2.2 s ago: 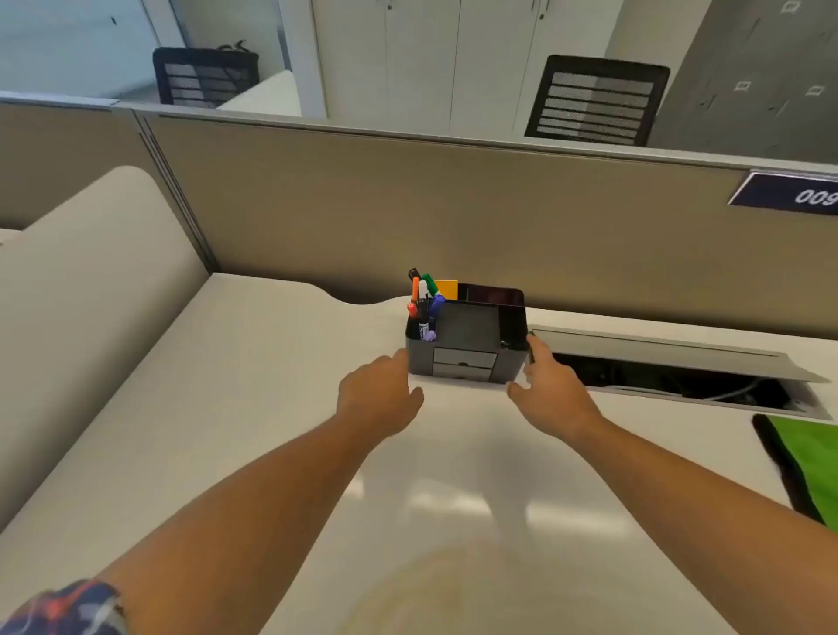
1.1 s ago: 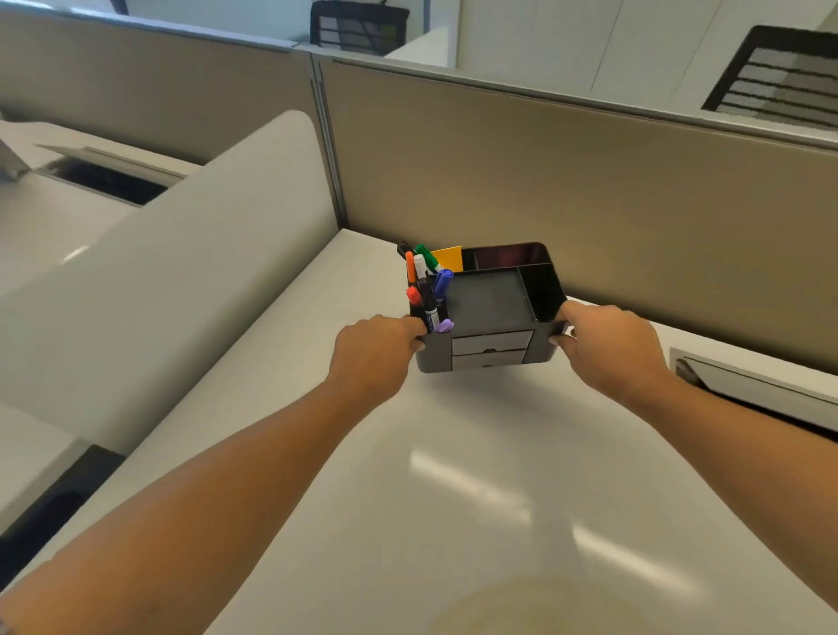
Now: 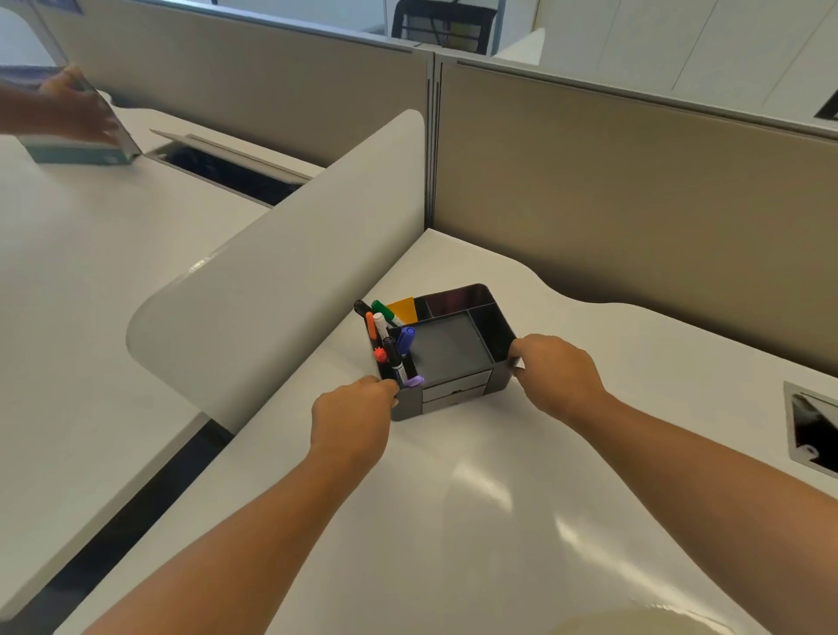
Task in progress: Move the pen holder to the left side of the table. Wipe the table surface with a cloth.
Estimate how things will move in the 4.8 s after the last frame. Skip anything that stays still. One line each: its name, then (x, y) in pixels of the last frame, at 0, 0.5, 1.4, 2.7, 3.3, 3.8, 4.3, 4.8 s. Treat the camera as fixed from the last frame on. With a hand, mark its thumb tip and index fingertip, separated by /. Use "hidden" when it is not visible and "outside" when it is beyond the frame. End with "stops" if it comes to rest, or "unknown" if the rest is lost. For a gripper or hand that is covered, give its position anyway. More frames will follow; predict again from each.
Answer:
green cloth with black trim: hidden hidden outside outside outside outside (571, 630) outside
left hand: (391, 404)/(391, 387) (476, 516)/(462, 482) outside outside outside/(447, 594) (426, 599)/(407, 536) (419, 598)/(409, 537) (418, 599)/(412, 536)
right hand: (514, 364)/(513, 358) (648, 545)/(647, 527) outside outside outside outside/(588, 628) (476, 599)/(490, 523) outside/(525, 601)

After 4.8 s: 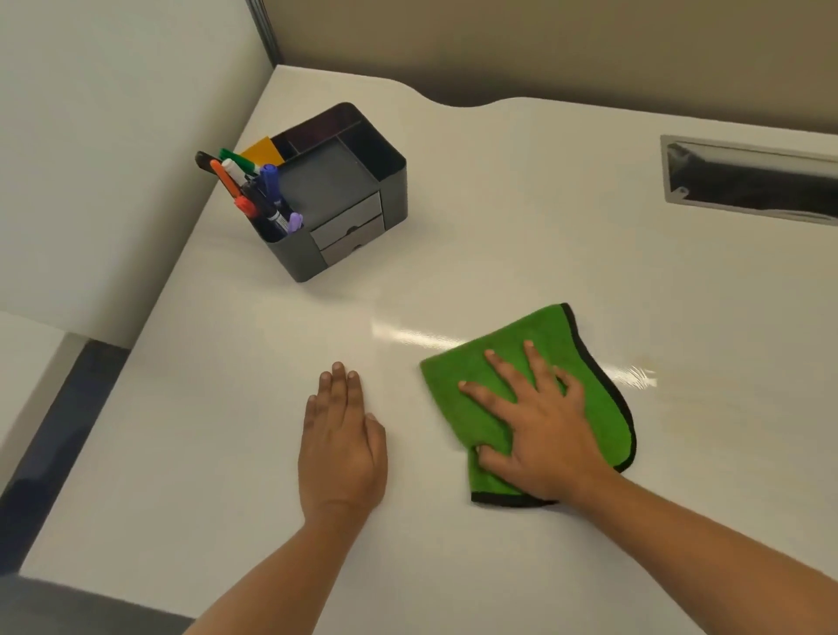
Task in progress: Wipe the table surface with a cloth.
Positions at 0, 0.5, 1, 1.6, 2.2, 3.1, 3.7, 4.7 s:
green cloth with black trim: (533, 408) (466, 371) (735, 591) (697, 526) (705, 379) (698, 344) outside (565, 283)
left hand: (365, 415)/(349, 372) (362, 414)/(348, 373) (391, 419)/(357, 387) (397, 417)/(361, 385) (394, 416)/(359, 385) (394, 412)/(359, 383) (406, 405)/(361, 386) (403, 404)/(357, 379)
right hand: (475, 455)/(461, 386) (412, 412)/(398, 357) outside/(635, 549) (621, 559)/(620, 479) (627, 379)/(645, 324) (626, 349)/(643, 297) (805, 509)/(806, 436) (501, 302)/(503, 251)

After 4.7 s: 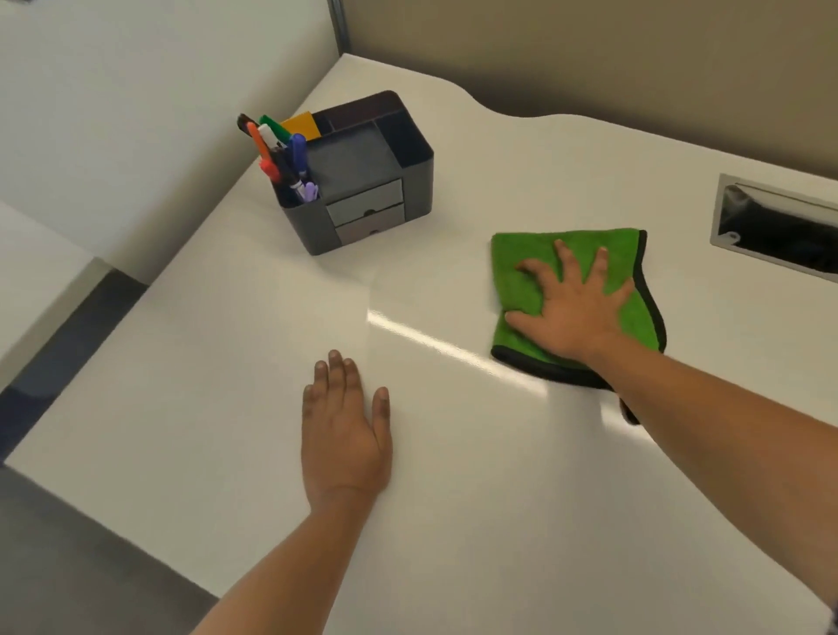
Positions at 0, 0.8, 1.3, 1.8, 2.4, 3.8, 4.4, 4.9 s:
green cloth with black trim: (576, 306) (589, 405) (472, 413) (660, 429) outside (653, 429) outside (524, 312)
left hand: (376, 390)/(342, 357) (370, 392)/(341, 358) (355, 396)/(341, 360) (357, 395)/(342, 361) (359, 398)/(342, 365) (364, 397)/(345, 362) stops
right hand: (504, 313)/(520, 263) (540, 454)/(511, 380) (412, 454)/(402, 390) (579, 416)/(610, 362) outside/(688, 567) (580, 443)/(606, 376) (747, 468)/(799, 426) (453, 340)/(471, 281)

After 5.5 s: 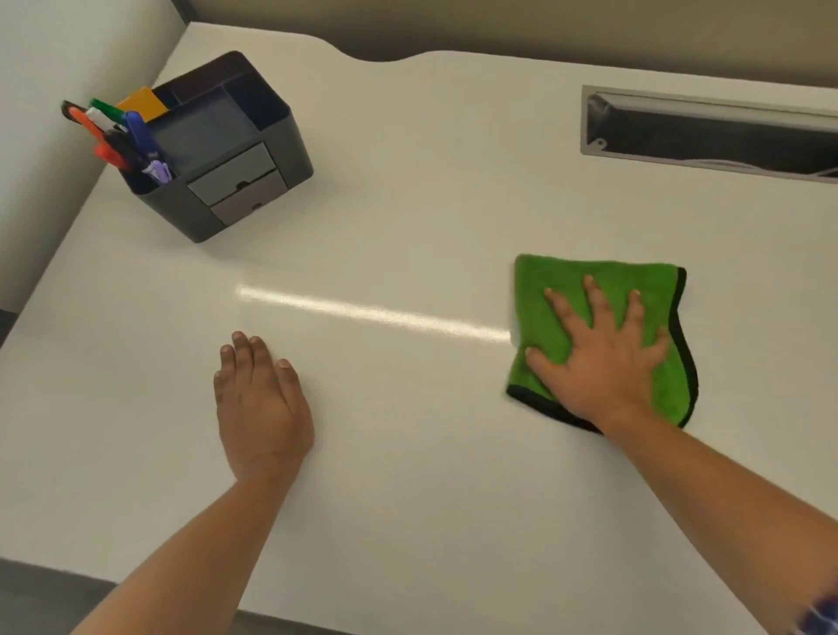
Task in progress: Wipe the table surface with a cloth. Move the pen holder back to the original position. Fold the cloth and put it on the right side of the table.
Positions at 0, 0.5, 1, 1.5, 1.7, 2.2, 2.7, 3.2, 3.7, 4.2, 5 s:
dark gray pen holder: (215, 147) (215, 147) (215, 147) (215, 147) (215, 147) (215, 147) (215, 147) (225, 150) (406, 92) (515, 87) (509, 90)
green cloth with black trim: (604, 342) (508, 458) (651, 366) (561, 385) (563, 386) (545, 347) stops
left hand: (275, 363)/(250, 339) (273, 367)/(249, 341) (276, 366)/(252, 343) (281, 371)/(251, 347) (281, 373)/(253, 349) (259, 371)/(231, 331) (167, 219)/(117, 173) (146, 200)/(153, 181) (331, 123)/(334, 110) (432, 106)/(435, 92) (472, 375)/(450, 350)
right hand: (527, 346)/(553, 291) (464, 524)/(459, 439) (588, 380)/(611, 319) (472, 404)/(506, 330) (468, 399)/(505, 328) (461, 326)/(470, 273) (303, 151)/(295, 100) (309, 129)/(305, 137) (495, 90)/(488, 95) (593, 105)/(594, 108) (641, 368)/(662, 356)

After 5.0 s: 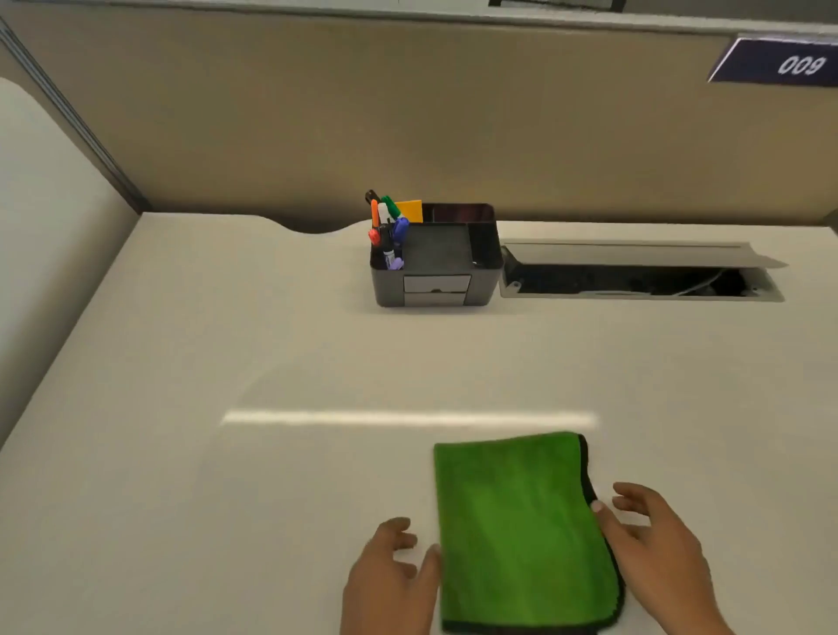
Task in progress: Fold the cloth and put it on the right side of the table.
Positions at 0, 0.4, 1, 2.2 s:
green cloth with black trim: (524, 534) (519, 533) (631, 585) (804, 366)
left hand: (440, 548)/(416, 520) (474, 574)/(453, 569) (576, 604)/(554, 594) (809, 448)/(787, 399)
right hand: (589, 507)/(604, 491) (555, 549)/(584, 544) (683, 591)/(664, 541) (813, 418)/(827, 377)

